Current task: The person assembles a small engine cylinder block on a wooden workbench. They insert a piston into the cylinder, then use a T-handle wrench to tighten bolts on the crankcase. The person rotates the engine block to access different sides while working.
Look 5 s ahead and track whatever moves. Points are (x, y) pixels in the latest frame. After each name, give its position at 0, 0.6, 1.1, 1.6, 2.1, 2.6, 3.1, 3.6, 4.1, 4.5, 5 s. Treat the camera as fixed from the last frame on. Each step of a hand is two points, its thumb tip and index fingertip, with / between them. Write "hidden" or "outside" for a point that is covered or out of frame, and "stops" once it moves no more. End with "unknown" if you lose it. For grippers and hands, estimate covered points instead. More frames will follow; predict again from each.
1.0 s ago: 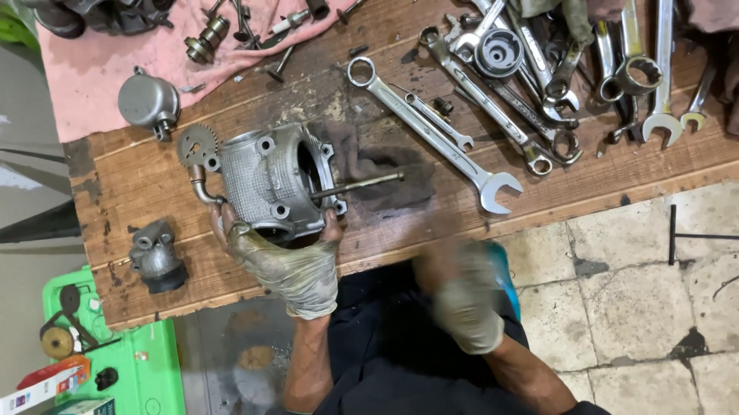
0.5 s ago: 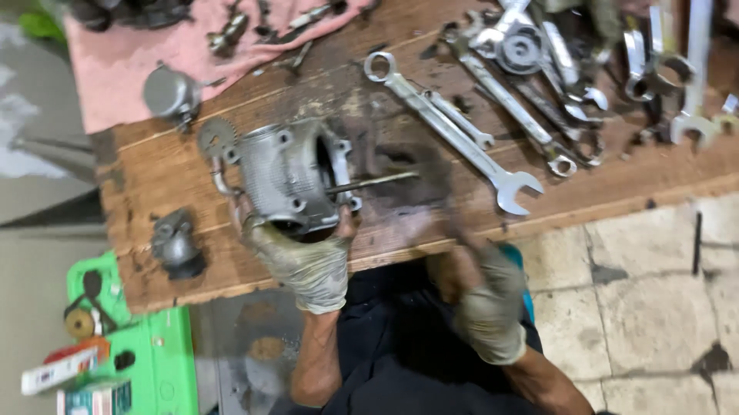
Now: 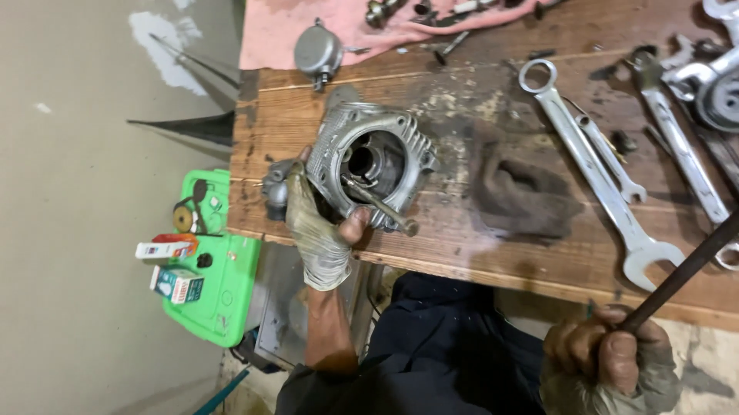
gray finned engine cylinder head: (369, 164) (355, 162) (367, 169) (378, 178) (389, 172) (385, 172) (387, 170) (389, 168) (388, 168) (389, 168) (380, 171)
long steel bolt: (381, 205) (370, 197) (407, 200) (450, 216) (480, 216) (484, 216) (486, 218) (482, 217) (484, 213) (492, 212) (587, 129)
long dark ring wrench: (687, 271) (560, 233) (452, 218) (577, 158) (574, 154) (592, 167) stops
left hand: (363, 207)/(309, 153) (347, 200)/(298, 148) (372, 209)/(309, 159) (400, 217)/(321, 167) (430, 227)/(347, 170) (396, 217)/(345, 172) (398, 218)/(352, 172) (397, 218)/(354, 170) (395, 219)/(354, 170) (396, 218)/(357, 170) (362, 218)/(326, 176)
right hand: (618, 334)/(604, 315) (541, 298)/(537, 298) (482, 301)/(491, 278) (574, 239)/(583, 216) (540, 222)/(534, 201) (510, 234)/(511, 233) (506, 244)/(514, 236) (500, 245)/(515, 231) (505, 235)/(508, 215) (522, 231)/(533, 231) (626, 171)/(641, 158)

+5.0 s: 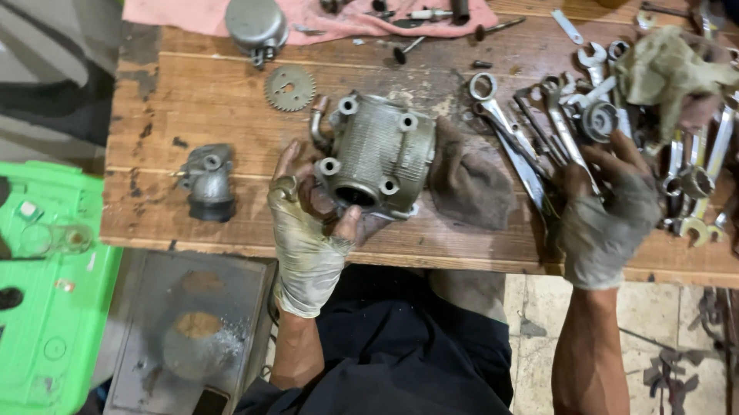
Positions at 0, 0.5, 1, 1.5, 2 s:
left hand: (359, 205)/(308, 158) (345, 210)/(300, 181) (362, 206)/(355, 197) (355, 195)/(338, 191) (369, 197)/(305, 162)
right hand: (573, 161)/(586, 150) (446, 242)/(451, 224) (394, 216)/(416, 212) (391, 220)/(411, 213) (451, 155)/(441, 137)

